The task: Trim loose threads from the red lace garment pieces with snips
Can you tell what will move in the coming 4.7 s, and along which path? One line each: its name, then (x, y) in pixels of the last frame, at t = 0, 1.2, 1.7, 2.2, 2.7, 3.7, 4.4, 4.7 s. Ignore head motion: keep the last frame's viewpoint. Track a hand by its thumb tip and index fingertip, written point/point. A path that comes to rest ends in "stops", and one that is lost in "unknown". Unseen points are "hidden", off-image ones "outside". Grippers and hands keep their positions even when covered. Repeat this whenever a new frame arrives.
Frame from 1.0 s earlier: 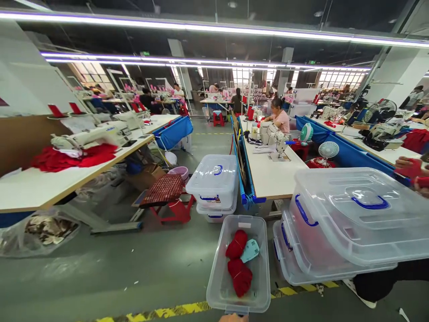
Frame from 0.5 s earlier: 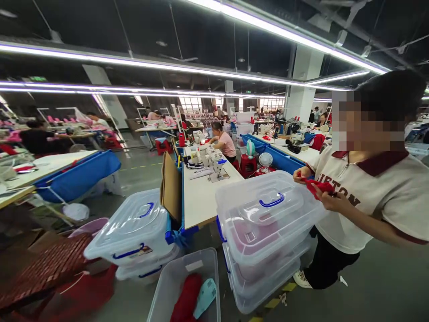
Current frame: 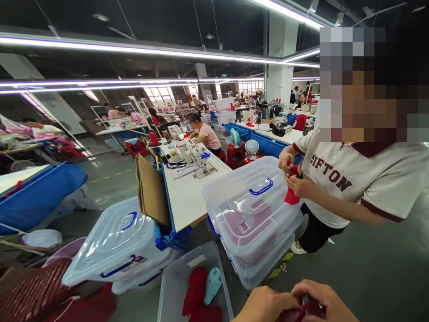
long red fabric strip: (302, 312) (262, 224) (290, 212) (298, 213) (307, 215) (282, 197) (224, 219) (217, 202)
rounded red lace piece: hidden (260, 196) (263, 199) (241, 179) (253, 191) (243, 188) stops
left hand: (295, 318)/(300, 317) (238, 211)/(237, 222) (249, 202)/(248, 203) (244, 171)/(238, 170) (246, 198)/(252, 194) (274, 189)/(277, 183) (211, 210)/(219, 214) (215, 198)/(216, 200)

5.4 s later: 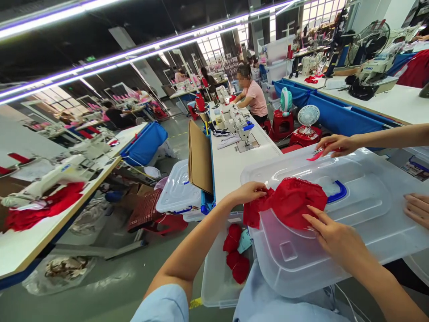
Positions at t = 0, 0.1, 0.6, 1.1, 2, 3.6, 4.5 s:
long red fabric strip: (256, 208) (256, 209) (259, 209) (259, 210) (271, 210) (272, 210) (278, 210)
rounded red lace piece: (298, 202) (299, 203) (330, 201) stops
left hand: (269, 194)/(267, 198) (269, 192)/(266, 197) (267, 193)/(269, 194) (269, 195)/(269, 195) (280, 199)/(281, 198) stops
right hand: (317, 223)/(304, 216) (320, 225)/(307, 216) (342, 237)/(335, 228) (332, 241)/(323, 234) (333, 236)/(327, 233) unknown

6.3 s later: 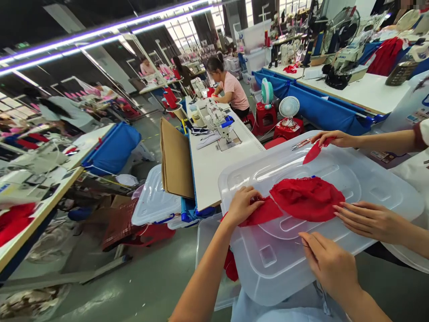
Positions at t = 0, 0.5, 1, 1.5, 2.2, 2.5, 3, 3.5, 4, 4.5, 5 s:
thin metal snips: (304, 244) (290, 249) (276, 254) (273, 257) (271, 259) (271, 259) (286, 236) (286, 236) (285, 233) (286, 239) hidden
right hand: (307, 238)/(299, 234) (276, 224)/(272, 223) (282, 245)/(274, 244) (283, 248)/(272, 248) (280, 248)/(270, 249) (282, 246)/(270, 245) (298, 231)/(284, 225) (297, 228)/(285, 226) (296, 226)/(285, 228) (296, 227)/(285, 229) (289, 221)/(280, 214)

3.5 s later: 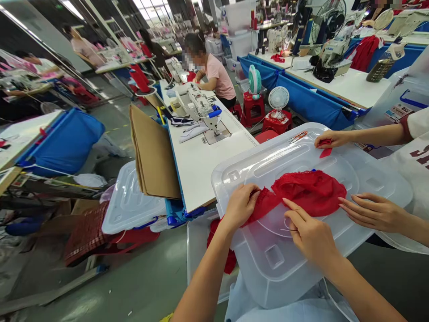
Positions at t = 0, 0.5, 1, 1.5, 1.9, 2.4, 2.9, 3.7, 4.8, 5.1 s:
rounded red lace piece: (309, 192) (309, 192) (309, 192) (309, 192) (311, 189) (303, 201) (309, 207) (317, 207) (291, 210) (306, 205)
thin metal snips: (289, 230) (288, 228) (291, 233) hidden hidden hidden hidden hidden hidden (312, 210)
left hand: (256, 191)/(260, 195) (257, 191)/(260, 194) (260, 192)/(262, 195) (261, 190)/(263, 192) (261, 191)/(264, 193) (261, 191)/(263, 194) (263, 193)/(263, 195) (262, 190)/(265, 193) (256, 190)/(264, 185) (251, 187)/(259, 180)
right hand: (299, 221)/(287, 220) (299, 220)/(287, 222) (300, 221)/(288, 224) (291, 215)/(281, 208) (292, 197)/(289, 198) (315, 201)/(314, 201) (335, 206)/(332, 204) (346, 207)/(354, 217) (303, 213)/(298, 206) (316, 210)/(309, 200)

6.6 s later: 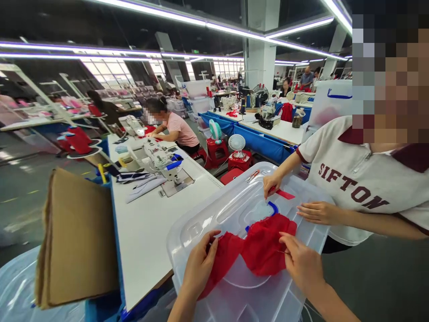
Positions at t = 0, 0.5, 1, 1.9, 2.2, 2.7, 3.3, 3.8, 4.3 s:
long red fabric strip: (220, 260) (223, 258) (221, 262) (225, 255) (226, 255) (227, 250) (235, 249) (234, 256) (229, 255)
rounded red lace piece: (267, 244) (268, 244) (272, 241) (271, 228) (271, 228) (271, 228) (277, 229) stops
thin metal snips: (282, 251) (283, 266) (284, 267) (288, 263) (289, 263) (289, 257) hidden hidden hidden
left hand: (219, 237)/(222, 232) (220, 237)/(221, 234) (219, 237)/(222, 234) (217, 238)/(224, 232) (218, 238)/(224, 232) (220, 238)/(225, 232) (227, 238)/(233, 237) (229, 240)/(232, 239) (225, 239)/(228, 240)
right hand: (294, 250)/(279, 241) (293, 256)/(283, 263) (294, 256)/(282, 261) (293, 249)/(284, 254) (293, 248)/(284, 254) (294, 247)/(285, 252) (266, 246)/(256, 239) (266, 249)/(263, 244) (260, 254)/(258, 252)

